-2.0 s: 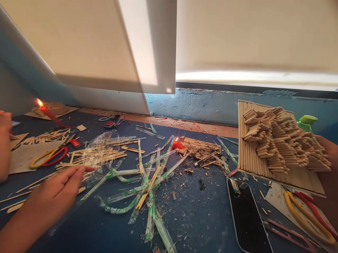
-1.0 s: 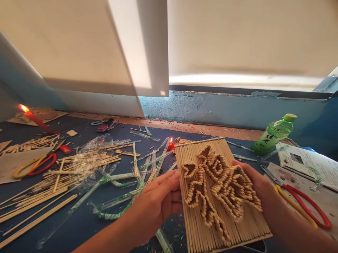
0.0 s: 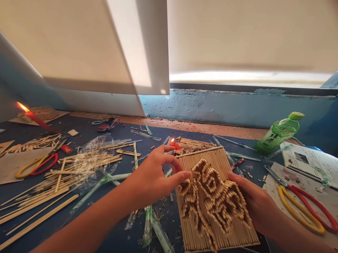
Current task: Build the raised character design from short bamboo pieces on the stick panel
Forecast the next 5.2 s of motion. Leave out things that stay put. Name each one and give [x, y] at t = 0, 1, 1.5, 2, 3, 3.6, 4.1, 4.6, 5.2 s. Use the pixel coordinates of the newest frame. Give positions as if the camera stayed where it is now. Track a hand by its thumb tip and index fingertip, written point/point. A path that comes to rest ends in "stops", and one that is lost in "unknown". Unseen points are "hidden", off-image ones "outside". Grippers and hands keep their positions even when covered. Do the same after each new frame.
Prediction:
bamboo stick panel with raised character: [214, 200] [213, 200] [211, 205] [210, 204] [210, 204] [211, 204] [208, 203] [207, 205] [205, 212]
left hand: [191, 172]/[181, 178] [106, 125]/[127, 147] [184, 162]/[185, 162] [174, 152]/[177, 155] [178, 159]/[177, 166] [182, 163]/[179, 170] [167, 154]/[159, 163] [155, 156]/[150, 143] [161, 156]/[162, 163]
right hand: [226, 177]/[219, 177] [223, 178]/[213, 177] [225, 180]/[219, 182] [224, 182]/[224, 181] [221, 182]/[212, 181] [219, 181]/[209, 180] [221, 181]/[212, 184] [221, 182]/[212, 183] [221, 186]/[210, 192]

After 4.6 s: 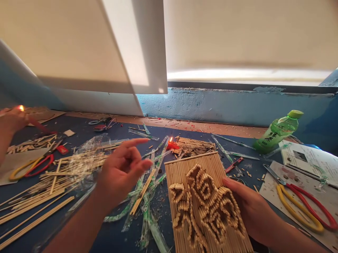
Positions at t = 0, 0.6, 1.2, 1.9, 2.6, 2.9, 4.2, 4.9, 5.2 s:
bamboo stick panel with raised character: [205, 205] [204, 213] [207, 201] [207, 205] [221, 179] [236, 167] [204, 171] [198, 166] [197, 168]
left hand: [152, 156]/[146, 143] [159, 156]/[160, 163] [154, 185]/[159, 173] [194, 184]/[192, 191] unknown
right hand: [220, 182]/[211, 183] [220, 186]/[209, 192] [222, 179]/[209, 179] [221, 181]/[208, 179] [240, 165]/[233, 163] [261, 152]/[245, 147] [231, 173]/[221, 155] [201, 173]/[200, 169] [197, 180]/[196, 182]

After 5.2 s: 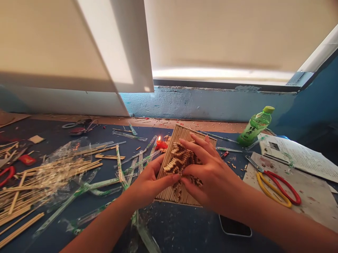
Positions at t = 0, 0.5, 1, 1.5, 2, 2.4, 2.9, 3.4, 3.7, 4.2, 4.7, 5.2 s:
bamboo stick panel with raised character: [185, 165] [183, 164] [184, 163] [185, 159] [215, 191] [194, 154] [181, 148] [177, 147] [177, 146] [176, 148] [175, 147] [173, 146]
left hand: [181, 176]/[182, 157] [178, 170]/[179, 153] [181, 172]/[180, 155] [182, 181]/[184, 157] [184, 205]/[212, 186] [183, 177]/[186, 162] [176, 167]/[174, 156] [173, 165]/[171, 153] [173, 163]/[171, 151] [173, 165]/[171, 155] [172, 164]/[169, 151] [171, 161]/[168, 151]
right hand: [184, 177]/[184, 179] [202, 204]/[200, 217] unknown

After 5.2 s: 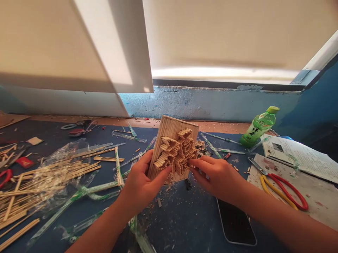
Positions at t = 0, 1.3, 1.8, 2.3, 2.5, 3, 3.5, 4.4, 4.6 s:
left hand: [171, 166]/[168, 154] [164, 158]/[167, 154] [163, 159]/[168, 152] [162, 157]/[166, 153] [163, 158]/[166, 153] [163, 158]/[165, 153] [163, 157]/[166, 153] [164, 161]/[166, 153] [164, 160]/[165, 151]
right hand: [195, 169]/[191, 166] [171, 191]/[170, 192] [183, 237]/[187, 240] [241, 224]/[253, 233] [190, 199]/[192, 195] [164, 193]/[168, 210] [261, 163]/[255, 173] [188, 162]/[189, 164] [211, 137]/[213, 139]

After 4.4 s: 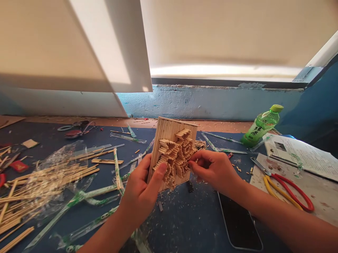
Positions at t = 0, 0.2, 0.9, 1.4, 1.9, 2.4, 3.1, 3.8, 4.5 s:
left hand: [165, 164]/[167, 155] [166, 163]/[166, 153] [166, 162]/[166, 154] [168, 163]/[167, 155] [167, 167]/[168, 155] [167, 168]/[168, 156] [170, 172]/[173, 161] [173, 175]/[176, 167] [170, 174]/[173, 162]
right hand: [190, 164]/[191, 167] [214, 138]/[216, 140] [202, 159]/[203, 163] [229, 129]/[226, 126] [195, 152]/[193, 148] [202, 145]/[201, 146] [186, 138]/[188, 140] [183, 141]/[184, 151] [240, 126]/[236, 120]

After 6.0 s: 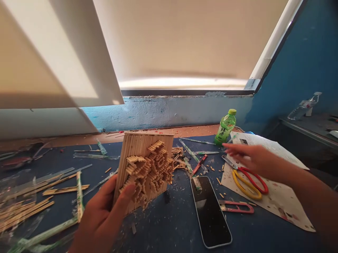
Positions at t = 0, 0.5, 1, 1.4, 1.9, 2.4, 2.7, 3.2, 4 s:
left hand: [133, 183]/[135, 176] [135, 184]/[136, 176] [133, 189]/[137, 177] [134, 193]/[137, 182] [132, 188]/[132, 177] [130, 184]/[132, 174] [131, 184]/[134, 177] [134, 191]/[136, 179] [132, 183]/[134, 179]

